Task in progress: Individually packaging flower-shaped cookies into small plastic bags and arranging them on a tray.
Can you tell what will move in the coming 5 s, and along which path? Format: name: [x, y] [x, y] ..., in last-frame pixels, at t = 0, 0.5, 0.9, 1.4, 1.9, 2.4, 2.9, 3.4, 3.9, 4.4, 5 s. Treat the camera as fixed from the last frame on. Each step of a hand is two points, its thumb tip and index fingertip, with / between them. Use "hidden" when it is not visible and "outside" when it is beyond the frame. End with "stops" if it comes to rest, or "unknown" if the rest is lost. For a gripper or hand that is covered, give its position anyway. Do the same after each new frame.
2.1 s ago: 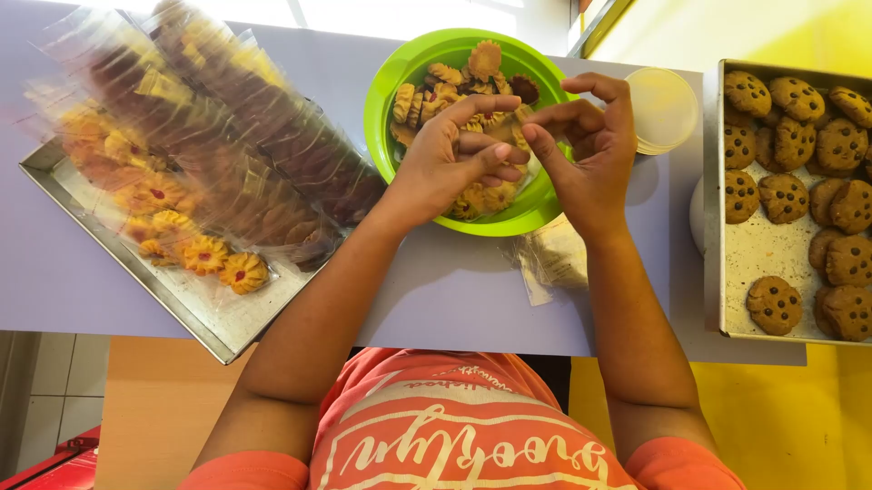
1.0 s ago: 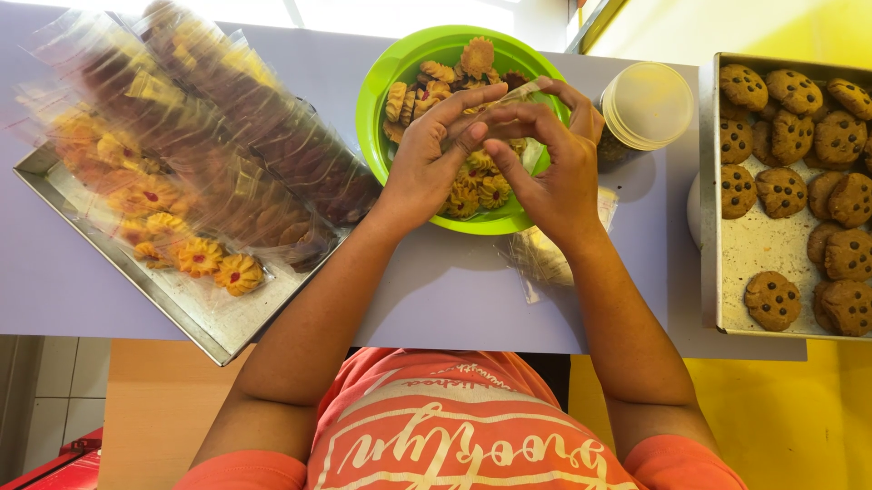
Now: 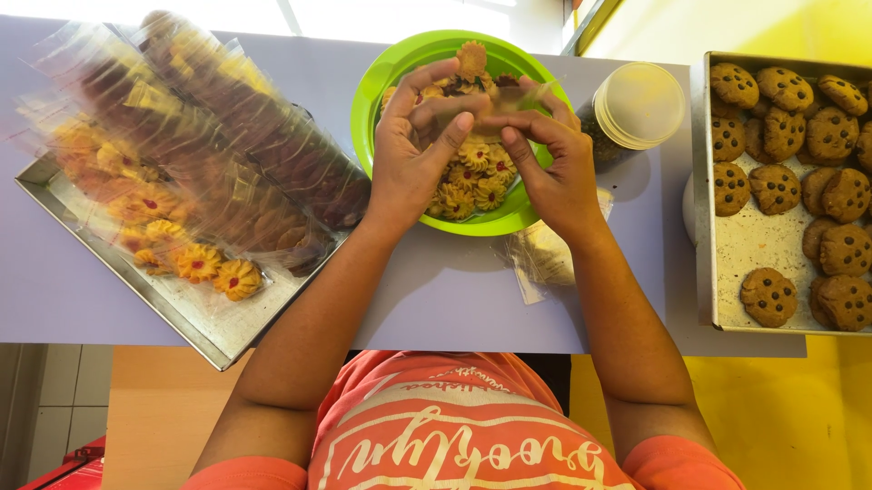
small clear plastic bag: [493, 106] [500, 114] [493, 115] [493, 124] [468, 95] [457, 75] [463, 78] [471, 80] [478, 85] [486, 89] [489, 97]
flower-shaped cookie: hidden hidden hidden hidden hidden hidden hidden hidden [555, 69] [529, 76] [518, 96]
left hand: [471, 119]/[455, 69] [467, 112]/[475, 101] [486, 125]/[485, 110] [498, 142]/[503, 112] [455, 106]/[457, 87] [434, 98]/[436, 73] [439, 99]/[443, 72] [445, 101]/[447, 75] [455, 104]/[458, 75] [469, 115]/[474, 85] [476, 118]/[484, 88]
right hand: [501, 131]/[488, 123] [489, 142]/[481, 132] [487, 146]/[481, 128] [496, 139]/[500, 143] [514, 115]/[555, 88] [467, 177]/[473, 140] [486, 147]/[479, 130] [490, 140]/[491, 129] [574, 76]/[577, 55] [554, 81]/[545, 73] [536, 92]/[532, 78]

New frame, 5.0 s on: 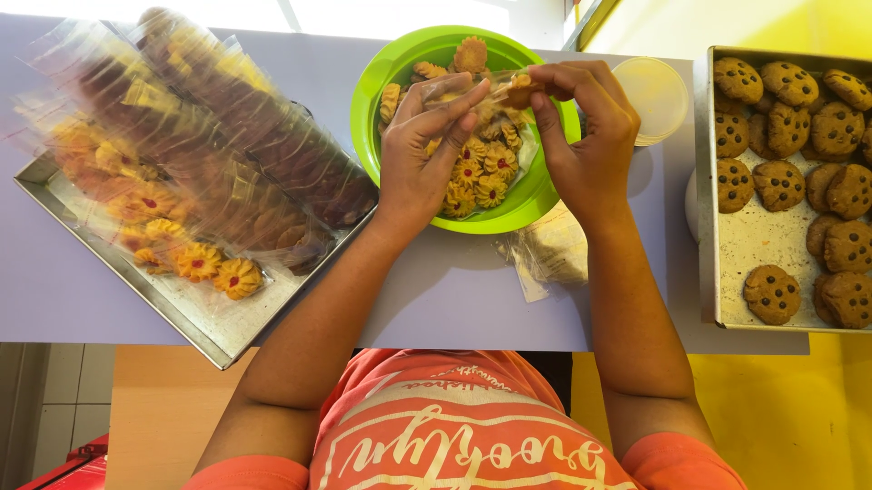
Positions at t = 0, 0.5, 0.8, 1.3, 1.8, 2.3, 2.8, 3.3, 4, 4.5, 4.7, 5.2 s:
small clear plastic bag: [488, 93] [478, 103] [476, 100] [477, 101] [478, 101] [475, 96] [480, 99] [486, 94] [424, 72] [395, 78] [368, 90] [412, 85]
flower-shaped cookie: [518, 91] [499, 107] [493, 107] [471, 103] [469, 109] [451, 117] [447, 119] [460, 121] [407, 98] [397, 107] [397, 118] [436, 118]
left hand: [475, 114]/[483, 84] [472, 111]/[436, 46] [478, 119]/[426, 46] [481, 122]/[430, 54] [478, 123]/[432, 60] [481, 124]/[436, 55] [484, 129]/[432, 54] [482, 130]/[435, 58] [436, 100]/[361, 54] [434, 99]/[366, 59] [430, 94]/[370, 54] [456, 115]/[449, 93]
right hand: [536, 87]/[531, 73] [512, 105]/[523, 94] [510, 102]/[522, 98] [506, 112]/[508, 98] [490, 121]/[493, 103] [485, 126]/[480, 106] [480, 130]/[476, 112] [490, 119]/[487, 110] [462, 146]/[449, 133] [434, 147]/[442, 134] [444, 146]/[438, 126] [558, 58]/[562, 38]

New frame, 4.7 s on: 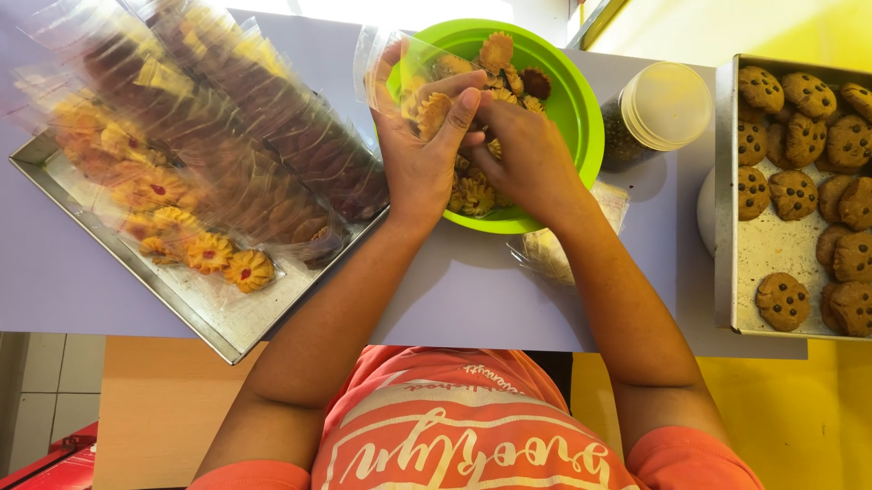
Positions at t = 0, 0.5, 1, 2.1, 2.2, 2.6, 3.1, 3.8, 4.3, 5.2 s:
small clear plastic bag: [406, 84] [449, 81] [497, 113] [514, 126] [514, 129] [513, 126] [519, 125] [509, 115] [526, 100] [484, 83]
flower-shaped cookie: [433, 114] [470, 115] [498, 147] [498, 165] [497, 167] [492, 165] [493, 162] hidden hidden [465, 82]
flower-shaped cookie: hidden [587, 57] [533, 93] [529, 117] [530, 134] [522, 136] [519, 132] [538, 118] [547, 112] [509, 108]
left hand: [474, 92]/[407, 47] [493, 114]/[486, 91] [527, 140]/[505, 102] [524, 131]/[545, 94] [523, 127]/[547, 124] [507, 111]/[536, 107] [508, 110]/[541, 112] [523, 120]/[497, 108] [533, 130]/[506, 120] [482, 95]/[483, 74]
right hand: [473, 144]/[467, 123] [602, 61]/[608, 41] [556, 79]/[555, 86] [517, 135]/[528, 99] [532, 122]/[536, 114] [529, 123]/[533, 115] [527, 108]/[576, 48] [523, 122]/[539, 108] [540, 108]/[566, 108] [554, 107]/[586, 81]

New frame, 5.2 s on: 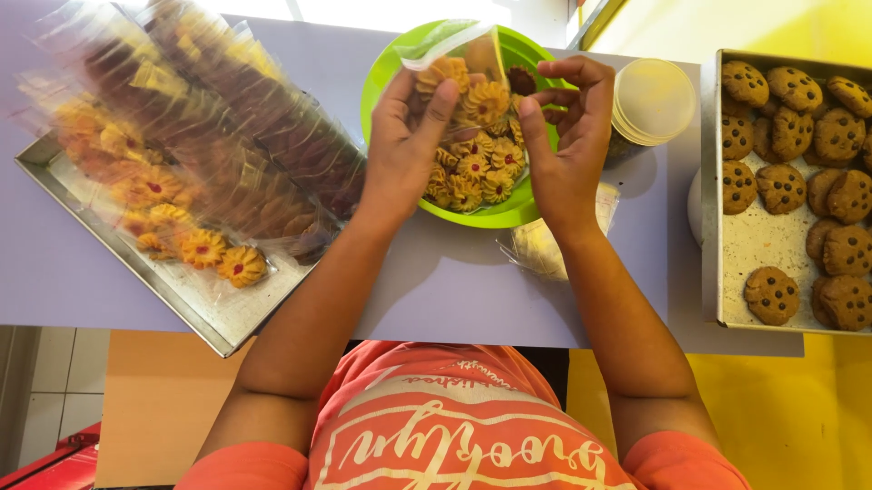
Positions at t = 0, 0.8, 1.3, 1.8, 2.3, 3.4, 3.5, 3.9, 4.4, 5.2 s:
small clear plastic bag: [456, 76] [220, 266] [241, 289] [240, 292] [243, 281] [244, 268] stops
flower-shaped cookie: [443, 78] [198, 259] [223, 275] [230, 274] [229, 264] hidden hidden [225, 249] stops
flower-shaped cookie: [486, 102] [246, 267] [265, 287] [270, 281] [271, 272] [267, 264] stops
left hand: [454, 88]/[457, 68] [207, 263]/[204, 250] [220, 269]/[201, 264] [193, 253]/[188, 269] [178, 265]/[184, 272] [215, 245]/[174, 230] [319, 210]/[290, 186] [494, 133]/[495, 123] [488, 130]/[489, 126] [496, 120]/[491, 118]
right hand: [526, 99]/[556, 73] [521, 117]/[542, 97] [519, 118]/[539, 96] [520, 119]/[537, 98] [521, 117]/[536, 96] [610, 166]/[614, 161] [586, 204]/[601, 196] [564, 240]/[586, 222] [585, 221]/[586, 220] [606, 219]/[606, 221]

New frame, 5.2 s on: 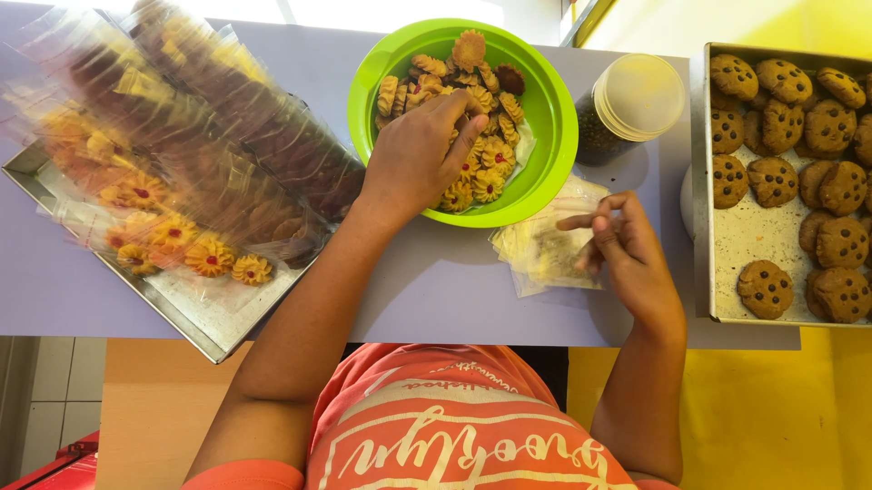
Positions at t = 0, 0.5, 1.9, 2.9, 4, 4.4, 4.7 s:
small clear plastic bag: [570, 245] [489, 124] [480, 134] [473, 128] [464, 117] [478, 115] [477, 110]
left hand: [481, 119]/[477, 117] [495, 131]/[504, 97] [475, 110]/[452, 128] [474, 113]/[474, 120] [448, 94]/[473, 97] [450, 112]/[474, 94] [449, 102]/[472, 90]
right hand: [597, 217]/[597, 219] [513, 108]/[523, 112] [497, 105]/[500, 112] [476, 138]/[462, 130] [464, 144]/[452, 130] [482, 123]/[486, 92] [484, 123]/[485, 94]

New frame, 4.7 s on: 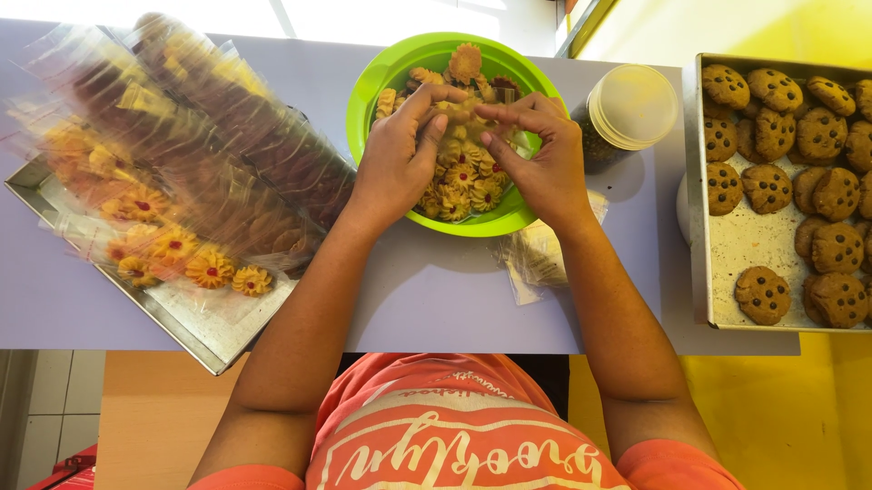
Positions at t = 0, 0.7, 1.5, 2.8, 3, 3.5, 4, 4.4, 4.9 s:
small clear plastic bag: [471, 122] [472, 126] [493, 106] [471, 96] [472, 97] [476, 91] [474, 103] [473, 112] [469, 105]
flower-shaped cookie: hidden hidden hidden hidden hidden [505, 92] [505, 105] [501, 113] [501, 112]
left hand: [444, 115]/[466, 103] [442, 103]/[441, 109] [449, 117]/[454, 93] [446, 108]/[454, 81] [447, 108]/[456, 78] [447, 111]/[460, 83] [446, 109]/[460, 80] [451, 113]/[466, 85] [443, 106]/[455, 78]
right hand: [479, 135]/[479, 106] [473, 138]/[475, 132] [513, 111]/[474, 95] [501, 91]/[519, 79] [503, 93]/[514, 80] [520, 103]/[527, 94] [514, 122]/[527, 111] [509, 127]/[523, 122] [511, 126]/[520, 120]

